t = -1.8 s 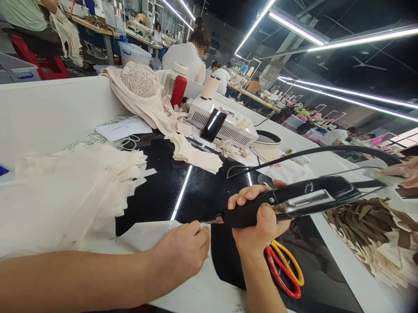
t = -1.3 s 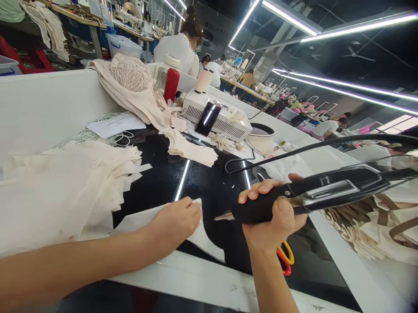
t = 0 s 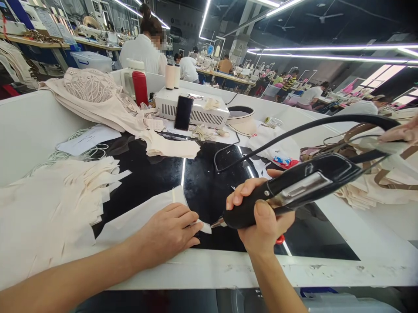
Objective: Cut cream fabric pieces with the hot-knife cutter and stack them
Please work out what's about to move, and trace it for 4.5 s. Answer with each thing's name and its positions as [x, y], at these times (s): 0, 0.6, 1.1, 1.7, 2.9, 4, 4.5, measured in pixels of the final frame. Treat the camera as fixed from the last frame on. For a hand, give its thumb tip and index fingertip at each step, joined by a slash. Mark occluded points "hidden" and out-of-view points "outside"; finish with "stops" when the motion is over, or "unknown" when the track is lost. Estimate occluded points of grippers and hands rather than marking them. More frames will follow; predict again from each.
black hot-knife cutter: [287, 191] [295, 191] [286, 189] [295, 198] [293, 199] [281, 188] [284, 194]
left hand: [198, 239]/[201, 227] [198, 239]/[202, 228] [199, 239]/[202, 226] [198, 235]/[200, 227] [193, 223]/[196, 228] stops
right hand: [255, 195]/[271, 176] [260, 194]/[279, 175] [253, 192]/[272, 175] [258, 200]/[277, 180] [259, 202]/[278, 180] [249, 189]/[269, 171] [249, 197]/[268, 176]

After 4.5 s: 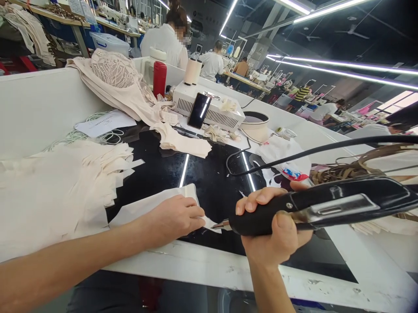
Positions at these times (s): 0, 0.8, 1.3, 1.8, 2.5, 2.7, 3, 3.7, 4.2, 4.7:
black hot-knife cutter: [313, 207] [317, 214] [308, 197] [291, 187] [276, 179] [277, 177] [273, 177] [270, 174] [272, 182] [275, 192]
cream fabric piece: [160, 203] [160, 203] [184, 214] [178, 232] [176, 229] [175, 229] [172, 229] stops
left hand: [197, 219]/[201, 226] [196, 219]/[202, 226] [190, 202]/[193, 205] [189, 212]/[182, 219] [196, 222]/[203, 205] [194, 221]/[200, 203] [190, 220]/[200, 204] [192, 222]/[201, 206] [192, 221]/[202, 206] [193, 222]/[205, 204]
right hand: [275, 205]/[295, 186] [278, 209]/[300, 192] [276, 193]/[299, 181] [266, 183]/[280, 177] [251, 176]/[262, 174] [249, 176]/[263, 174] [246, 175]/[258, 174] [244, 173]/[254, 173] [246, 181]/[259, 177] [245, 191]/[262, 178]

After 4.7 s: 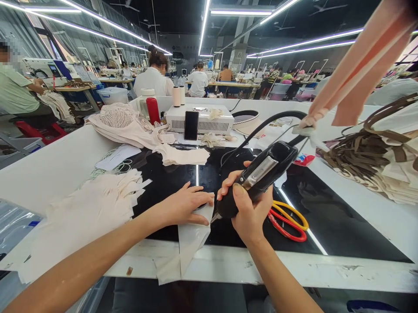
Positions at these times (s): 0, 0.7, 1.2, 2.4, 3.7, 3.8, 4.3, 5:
black hot-knife cutter: [256, 178] [268, 176] [272, 180] [267, 165] [248, 166] [247, 166] [259, 169] [246, 169]
cream fabric piece: [189, 240] [183, 240] [185, 228] [188, 232] [187, 231] [188, 231] [186, 232] [185, 234]
left hand: [206, 227]/[214, 208] [181, 222]/[196, 225] [191, 203]/[204, 203] [189, 210]/[199, 211] [190, 210]/[199, 212] [190, 210]/[199, 212] [190, 213]/[203, 213] [190, 221]/[202, 221]
right hand: [231, 184]/[245, 170] [242, 180]/[257, 163] [241, 183]/[256, 166] [229, 169]/[244, 153] [215, 168]/[230, 155] [214, 168]/[229, 155] [226, 169]/[242, 157] [219, 171]/[235, 159]

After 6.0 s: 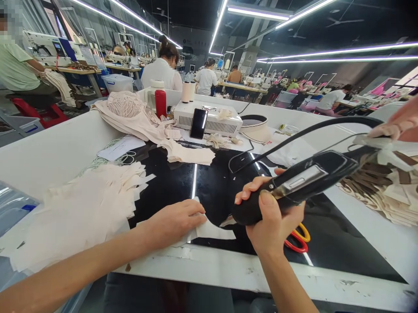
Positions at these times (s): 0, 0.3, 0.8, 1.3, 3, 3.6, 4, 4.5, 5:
black hot-knife cutter: [291, 186] [307, 199] [312, 203] [284, 190] [288, 162] stops
cream fabric piece: [183, 231] [175, 221] [176, 220] [176, 219] [190, 215] [192, 152] [193, 156] stops
left hand: [190, 219]/[206, 224] [199, 232]/[215, 236] [202, 235]/[214, 235] [202, 236]/[214, 236] [206, 182]/[205, 184] [182, 138]/[179, 137] [181, 149]/[178, 146] [190, 186]/[192, 189] [196, 209]/[196, 211]
right hand: [258, 187]/[276, 173] [269, 200]/[291, 186] [269, 203]/[291, 188] [251, 192]/[271, 176] [203, 222]/[200, 207] [208, 146]/[210, 149] [203, 151]/[204, 149] [227, 169]/[214, 170] [233, 195]/[217, 194]

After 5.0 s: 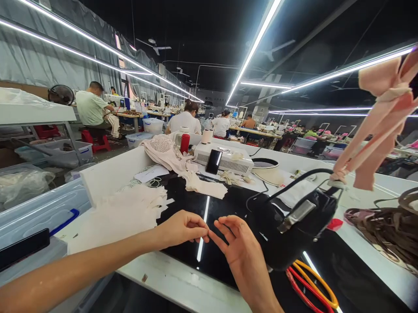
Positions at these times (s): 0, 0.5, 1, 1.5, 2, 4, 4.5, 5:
left hand: [209, 233]/[208, 237] [204, 239]/[197, 251] [212, 276]/[210, 273] [208, 285]/[199, 282] [206, 291]/[197, 285] unknown
right hand: [241, 222]/[227, 220] [221, 253]/[218, 247] [211, 264]/[210, 252] [200, 273]/[202, 259] [201, 276]/[202, 262] unknown

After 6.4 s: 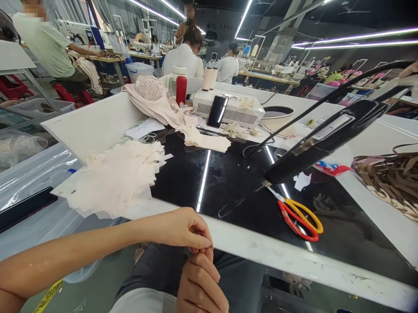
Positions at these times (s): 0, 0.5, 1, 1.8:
left hand: [208, 246]/[213, 259] [198, 254]/[203, 260] [198, 252]/[204, 262] [204, 238]/[202, 243]
right hand: [194, 252]/[174, 282] [195, 259]/[190, 282] [196, 251]/[184, 283] [207, 247]/[194, 268]

